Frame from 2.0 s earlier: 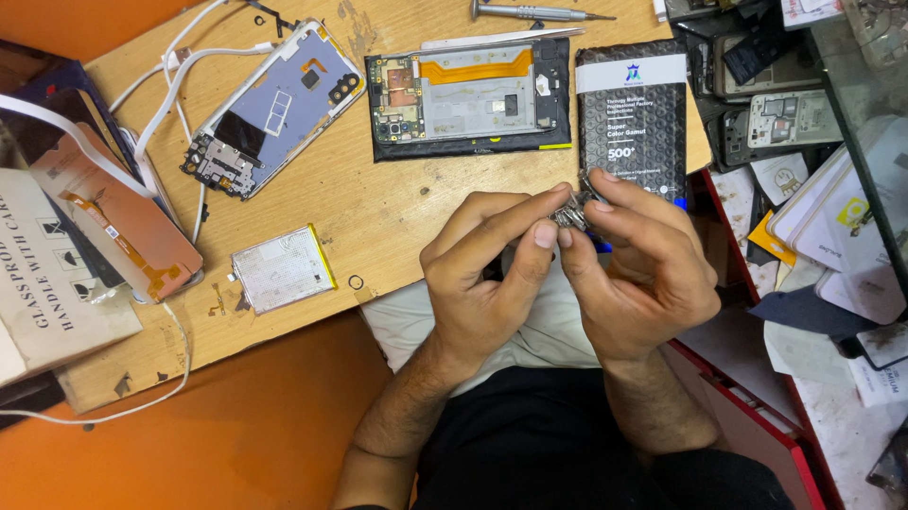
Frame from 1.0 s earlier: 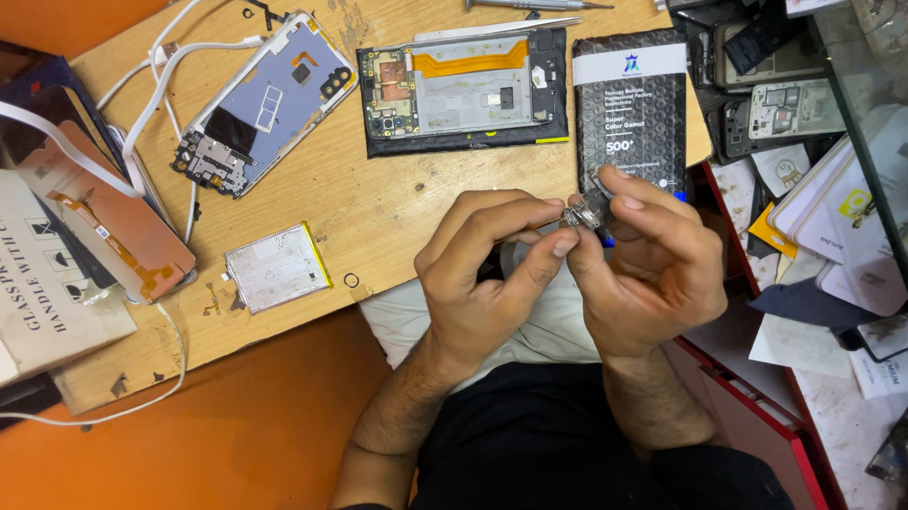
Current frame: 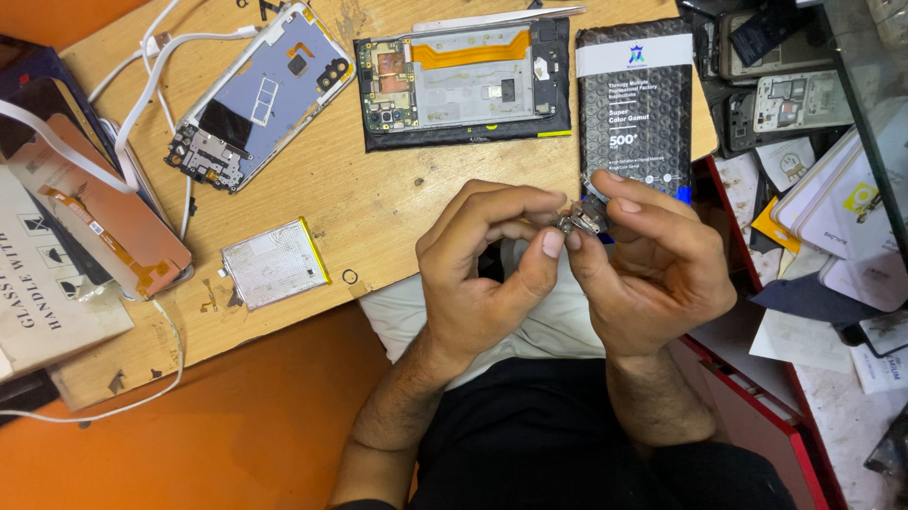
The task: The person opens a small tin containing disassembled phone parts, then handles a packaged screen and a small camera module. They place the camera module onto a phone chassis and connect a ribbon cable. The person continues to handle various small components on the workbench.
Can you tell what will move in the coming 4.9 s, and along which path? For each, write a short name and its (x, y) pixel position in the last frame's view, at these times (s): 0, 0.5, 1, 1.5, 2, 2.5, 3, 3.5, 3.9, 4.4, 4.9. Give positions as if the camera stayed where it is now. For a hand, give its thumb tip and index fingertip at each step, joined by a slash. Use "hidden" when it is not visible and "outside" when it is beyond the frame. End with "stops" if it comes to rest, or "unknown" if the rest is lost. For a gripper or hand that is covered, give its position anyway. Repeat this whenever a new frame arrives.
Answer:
small phone circuit board with metal shields: (583, 217) (585, 215) (588, 219) (587, 225) (591, 220) (584, 211) (582, 211) (587, 209) (600, 208) (605, 201) (595, 207)
tiny square camera module: (565, 225) (564, 226) (563, 231) (563, 234) (568, 233) (564, 232) (560, 229) (534, 224) (452, 234) (395, 235) (393, 219)
left hand: (551, 229)/(548, 200) (562, 235)/(552, 208) (560, 242)/(549, 213) (556, 244)/(547, 217) (564, 250)/(551, 217) (553, 241)/(544, 214) (551, 241)/(546, 223) (523, 234)/(529, 217) (461, 241)/(437, 223) (395, 242)/(383, 230) (393, 227)/(379, 220)
right hand: (573, 223)/(631, 201) (580, 237)/(625, 194) (589, 239)/(634, 204) (579, 239)/(631, 211) (586, 246)/(639, 217) (582, 229)/(614, 213) (571, 236)/(612, 209) (584, 227)/(620, 206) (595, 224)/(629, 209) (599, 218)/(633, 210) (588, 225)/(626, 216)

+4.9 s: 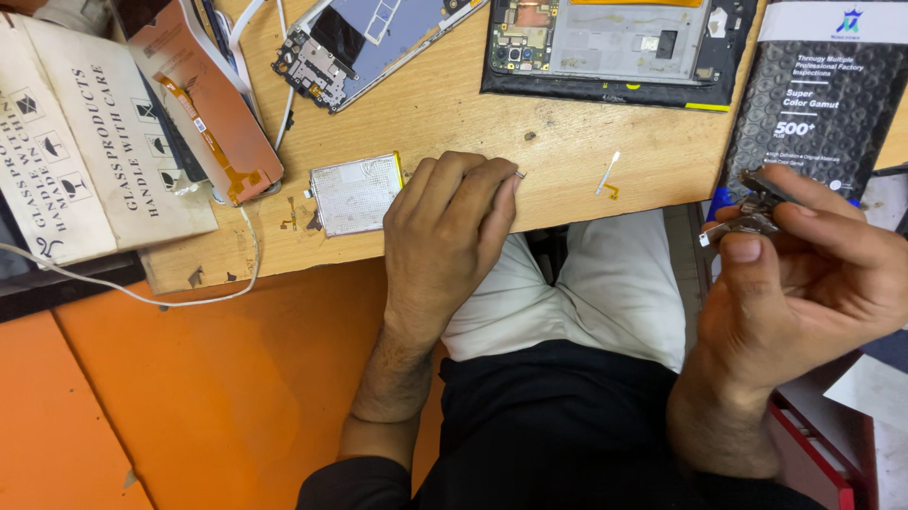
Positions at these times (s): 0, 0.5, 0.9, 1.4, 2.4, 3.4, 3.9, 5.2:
small phone circuit board with metal shields: (755, 210) (744, 209) (740, 213) (732, 213) (729, 217) (718, 201) (704, 202) (704, 212)
tiny square camera module: (519, 174) (517, 176) (522, 171) (527, 159) hidden (531, 148) stops
left hand: (514, 184)/(505, 173) (508, 176)/(498, 171) (511, 176)/(500, 168) (514, 161)/(502, 155) (535, 171)/(516, 159) (510, 152)/(501, 146) (492, 150)/(493, 134) (615, 231)/(618, 209)
right hand: (741, 228)/(791, 228) (732, 223)/(780, 226) (726, 228)/(771, 224) (719, 231)/(763, 226) (717, 231)/(757, 226) (727, 224)/(749, 193) (697, 224)/(734, 199) (696, 234)/(740, 208)

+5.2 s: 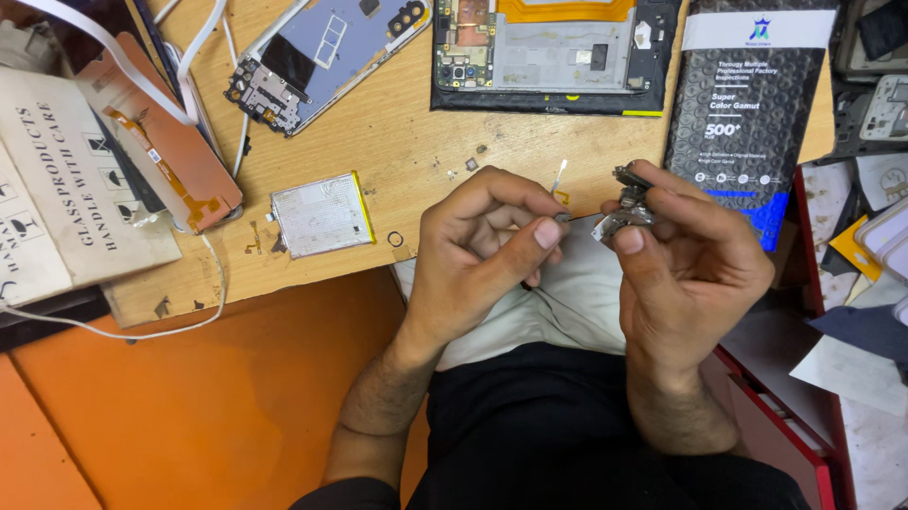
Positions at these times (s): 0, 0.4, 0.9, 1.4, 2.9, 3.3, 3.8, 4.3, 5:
small phone circuit board with metal shields: (630, 207) (604, 200) (602, 197) (632, 203) (606, 133) (614, 46) (600, 46) (604, 49) (609, 65)
tiny dark camera module: (563, 218) (570, 219) (582, 218) (565, 227) hidden hidden hidden hidden hidden
left hand: (547, 231)/(550, 209) (562, 230)/(553, 216) (573, 232)/(568, 217) (556, 243)/(548, 221) (447, 193)/(432, 171) (413, 12)/outside outside outside outside
right hand: (625, 228)/(661, 201) (604, 217)/(629, 195) (595, 215)/(622, 192) (625, 229)/(674, 175) (614, 165)/(643, 108) (613, 80)/(648, 30) (605, 74)/(642, 33) (606, 77)/(648, 31) (607, 82)/(654, 41)

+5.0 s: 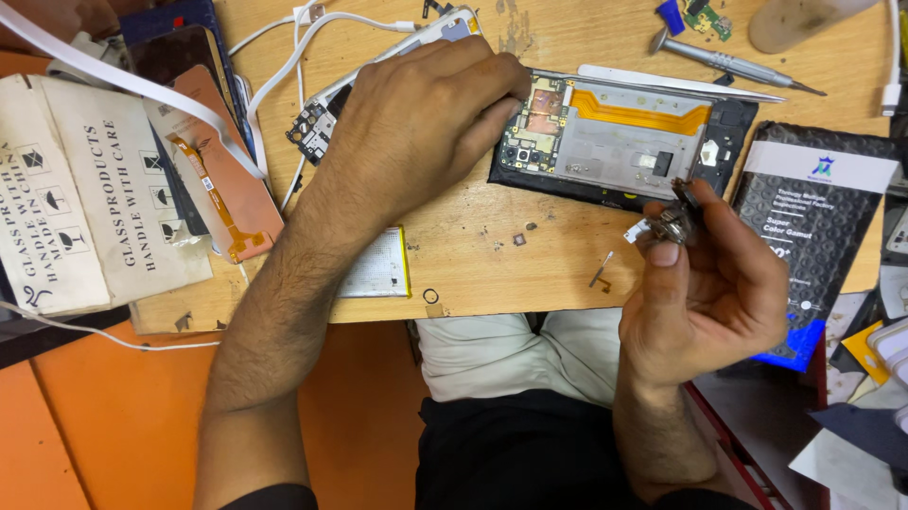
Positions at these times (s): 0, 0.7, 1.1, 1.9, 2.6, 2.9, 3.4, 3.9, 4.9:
small phone circuit board with metal shields: (675, 221) (680, 221) (687, 221) (688, 232) (696, 237) (683, 229) (678, 229) (680, 222) (671, 232)
metal motherboard cover with black flap: (314, 130) (314, 130) (314, 130) (314, 130) (314, 130) (314, 130) (329, 142) (313, 149) (432, 190)
left hand: (509, 108)/(509, 90) (503, 112)/(502, 105) (486, 111)/(492, 97) (369, 140)/(380, 146) (255, 104)/(326, 111) (307, 101)/(285, 75) (334, 198)/(302, 132) (338, 199)/(255, 95) (430, 237)/(407, 140)
right hand: (671, 236)/(725, 213) (675, 237)/(726, 218) (681, 240)/(736, 216) (685, 253)/(737, 225) (685, 258)/(745, 228) (678, 252)/(728, 230) (675, 242)/(720, 226) (678, 248)/(719, 224) (669, 249)/(715, 227)

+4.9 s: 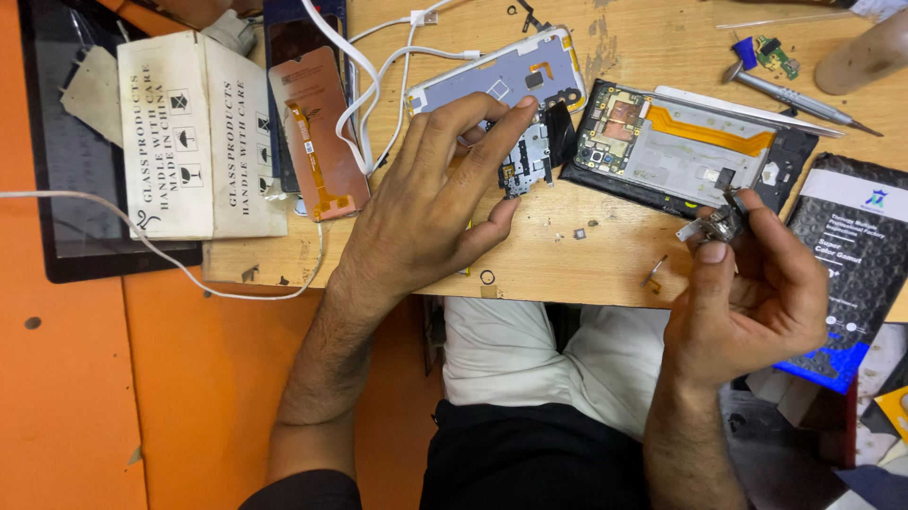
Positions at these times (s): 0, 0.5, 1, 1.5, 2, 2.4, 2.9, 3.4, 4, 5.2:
small phone circuit board with metal shields: (721, 224) (716, 219) (710, 219) (706, 217) stops
metal motherboard cover with black flap: (529, 156) (526, 162) (531, 185) (551, 188) (534, 143) (523, 164) (582, 227) (588, 223) (591, 233) (568, 238)
left hand: (511, 205)/(525, 107) (515, 212)/(518, 122) (541, 244)/(534, 145) (553, 191)/(536, 190) (539, 180)/(536, 139) (523, 198)/(503, 160) (529, 223)/(548, 213) (537, 222)/(559, 220) (558, 246)/(564, 232) (542, 260)/(549, 250)

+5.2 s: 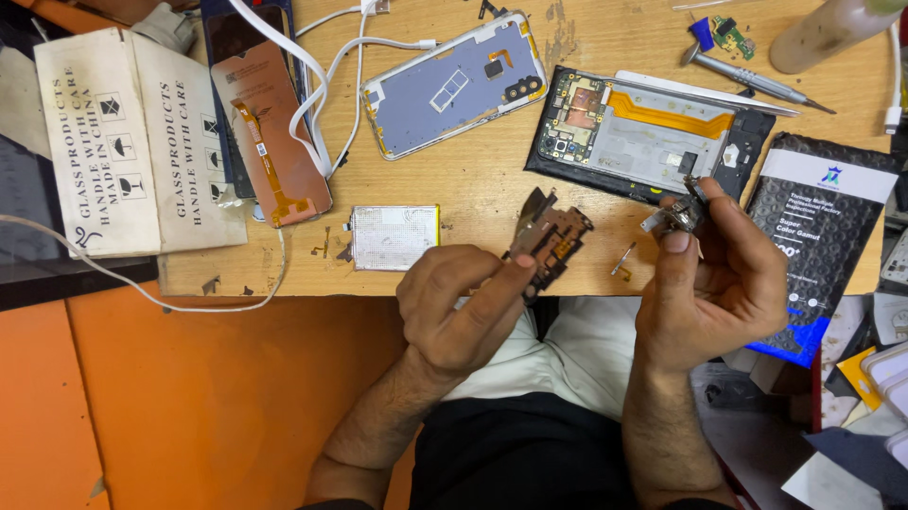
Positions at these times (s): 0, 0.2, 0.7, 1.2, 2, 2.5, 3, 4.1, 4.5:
small phone circuit board with metal shields: (681, 213) (680, 213) (682, 215) (680, 212) (677, 210) (668, 213) (666, 210) (664, 208) (661, 205)
metal motherboard cover with black flap: (546, 241) (565, 246) (552, 230) (463, 168) (473, 170) (541, 246) (538, 247) (527, 194) (482, 167)
left hand: (521, 263)/(527, 255) (539, 271)/(547, 267) (533, 263)/(519, 247) (445, 173)/(430, 160) (470, 181)/(436, 165) (519, 271)/(532, 281) (517, 277)/(533, 288) (508, 228)/(493, 140) (477, 221)/(451, 115)
right hand: (683, 228)/(727, 206) (681, 229)/(725, 207) (682, 229)/(726, 210) (681, 230)/(723, 206) (678, 229)/(714, 210) (670, 228)/(710, 205) (666, 228)/(702, 210) (665, 228)/(698, 208) (664, 226)/(698, 203)

